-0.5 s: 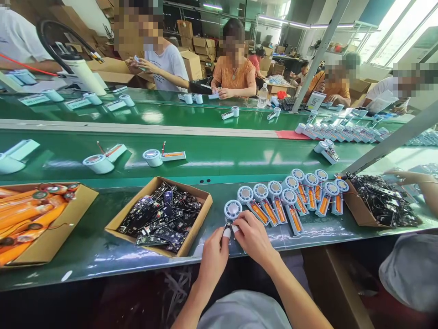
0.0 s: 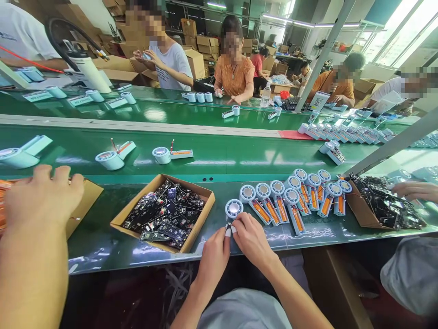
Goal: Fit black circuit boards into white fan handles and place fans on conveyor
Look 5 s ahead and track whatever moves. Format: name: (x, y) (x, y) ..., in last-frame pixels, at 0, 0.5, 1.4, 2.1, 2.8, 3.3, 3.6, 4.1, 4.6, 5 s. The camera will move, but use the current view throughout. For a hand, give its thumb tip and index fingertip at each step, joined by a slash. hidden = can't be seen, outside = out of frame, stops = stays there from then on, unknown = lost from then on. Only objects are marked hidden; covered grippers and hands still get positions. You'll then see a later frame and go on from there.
black circuit board: (228, 228) (229, 228) (229, 227) (230, 228) (229, 228) (230, 229) (229, 230) (225, 230) (226, 232) (217, 235)
left hand: (225, 234)/(230, 240) (224, 235)/(230, 240) (225, 231)/(227, 241) (228, 229)/(233, 238) (225, 234)/(236, 233) (225, 234)/(235, 226) (227, 232)/(237, 231) (225, 232)/(231, 240) (226, 232)/(233, 237) (220, 235)/(225, 227)
right hand: (237, 227)/(231, 229) (241, 227)/(233, 230) (238, 225)/(231, 226) (240, 226)/(233, 227) (241, 229)/(231, 228) (237, 227)/(230, 229) (236, 227)/(228, 227) (242, 230)/(237, 221) (235, 231)/(230, 230) (243, 219)/(242, 214)

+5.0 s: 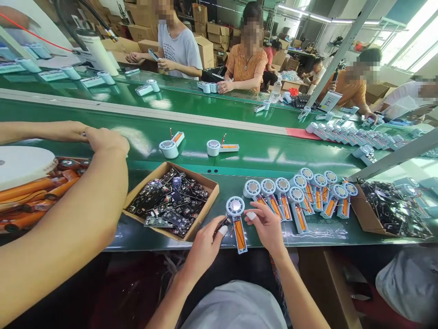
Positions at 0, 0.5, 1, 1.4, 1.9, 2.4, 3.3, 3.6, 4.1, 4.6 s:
left hand: (223, 226)/(227, 220) (223, 229)/(231, 227) (229, 225)/(232, 234) (225, 229)/(229, 222) (225, 229)/(234, 224) (225, 229)/(231, 225) (226, 219)/(233, 214) (227, 228)/(234, 217) (225, 230)/(229, 222) (226, 231)/(234, 221)
right hand: (247, 213)/(245, 208) (239, 225)/(228, 223) (239, 227)/(228, 226) (239, 222)/(237, 226) (238, 220)/(232, 220) (234, 224)/(228, 225) (238, 227)/(234, 234) (240, 217)/(238, 214) (243, 218)/(234, 214) (241, 221)/(231, 219)

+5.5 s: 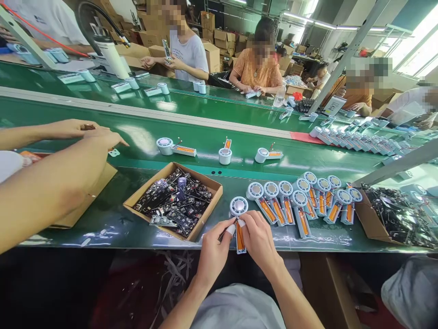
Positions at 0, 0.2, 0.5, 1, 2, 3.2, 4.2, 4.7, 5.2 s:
white handheld fan body: (240, 215) (240, 215) (240, 215) (240, 215) (237, 218) (243, 218) (236, 208) (237, 205) (230, 199)
black circuit board: (225, 232) (226, 232) (221, 232) (225, 230) (243, 235) (251, 239) (240, 229) (239, 215) (223, 211)
left hand: (230, 228)/(238, 220) (229, 227)/(239, 220) (229, 226)/(238, 221) (232, 227)/(240, 223) (236, 219)/(236, 218) (239, 225)/(241, 219) (235, 220)/(234, 209) (209, 205)/(218, 202) (195, 184)/(199, 183)
right hand: (246, 221)/(237, 221) (244, 220)/(237, 222) (240, 220)/(237, 218) (240, 221)/(235, 220) (250, 237)/(246, 238) (250, 246)/(249, 228) (245, 243)/(239, 214) (243, 226)/(240, 207) (276, 213)/(271, 205)

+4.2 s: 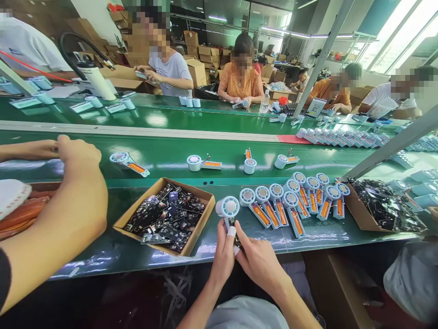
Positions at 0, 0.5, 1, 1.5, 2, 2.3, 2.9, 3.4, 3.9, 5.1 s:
white handheld fan body: (230, 216) (231, 213) (223, 207) stops
black circuit board: (235, 237) (234, 223) (216, 220) stops
white handheld fan body: (252, 205) (252, 205) (256, 205) (245, 211) (250, 217) stops
black circuit board: hidden hidden (190, 189) (246, 223) (225, 231) (246, 230) (236, 224) (237, 227) (235, 223) (238, 227)
left hand: (230, 228)/(229, 217) (202, 216)/(211, 212) (186, 197)/(190, 196) (252, 234)/(246, 233) (232, 235)/(231, 230) (251, 228)/(251, 227) (243, 221)/(244, 224) (242, 228)/(244, 227) (248, 221)/(240, 230) (241, 225)/(242, 236)
right hand: (241, 250)/(233, 222) (239, 234)/(234, 214) (269, 216)/(264, 209) (254, 226)/(253, 222) (267, 227)/(259, 220) (257, 214)/(252, 215) (255, 225)/(246, 226) (251, 223)/(245, 219) (249, 227)/(243, 229) (252, 224)/(245, 226)

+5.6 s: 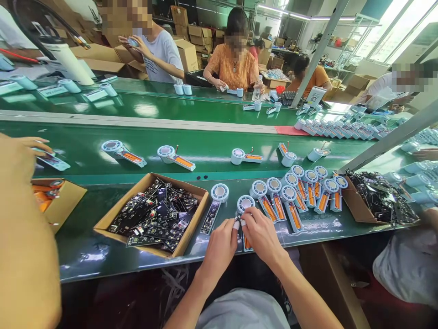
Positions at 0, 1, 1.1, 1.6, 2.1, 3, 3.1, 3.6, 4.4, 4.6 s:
black circuit board: (237, 222) (235, 221) (235, 220) (234, 222) (229, 224) (235, 223) (235, 223) (226, 227) stops
left hand: (233, 226)/(239, 232) (234, 224)/(241, 228) (232, 225)/(238, 220) (230, 227)/(240, 224) (231, 221)/(237, 217) (231, 229)/(240, 217) (231, 229)/(240, 217) (233, 225)/(242, 219) (223, 238)/(238, 222) (225, 236)/(241, 224)
right hand: (247, 220)/(240, 223) (252, 218)/(247, 205) (254, 217)/(251, 206) (248, 220)/(244, 220) (245, 219)/(236, 217) (243, 218)/(239, 222) (243, 218)/(239, 222) (241, 216)/(236, 220) (243, 219)/(243, 218) (242, 221)/(240, 219)

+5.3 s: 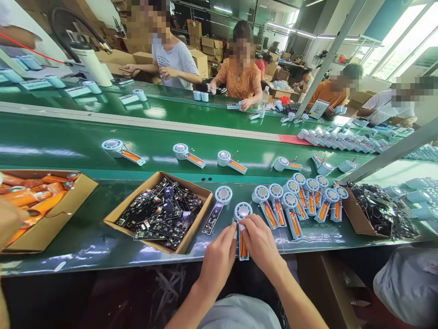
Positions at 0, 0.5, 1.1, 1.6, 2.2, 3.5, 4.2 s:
white handheld fan body: (243, 218) (243, 218) (246, 226) (242, 218) (246, 224) (245, 217) (245, 209)
black circuit board: (234, 227) (230, 229) (254, 249) (252, 236) (258, 262) (249, 235) (247, 220)
left hand: (231, 236)/(240, 225) (234, 229)/(244, 224) (255, 233)/(255, 229) (242, 226)/(240, 218) (241, 230)/(245, 221) (243, 225)/(241, 215) (224, 220)/(221, 210)
right hand: (245, 225)/(237, 227) (243, 221)/(237, 222) (251, 243)/(251, 239) (256, 236)/(252, 242) (250, 233)/(250, 256) (255, 243)/(252, 220) (249, 234)/(240, 216)

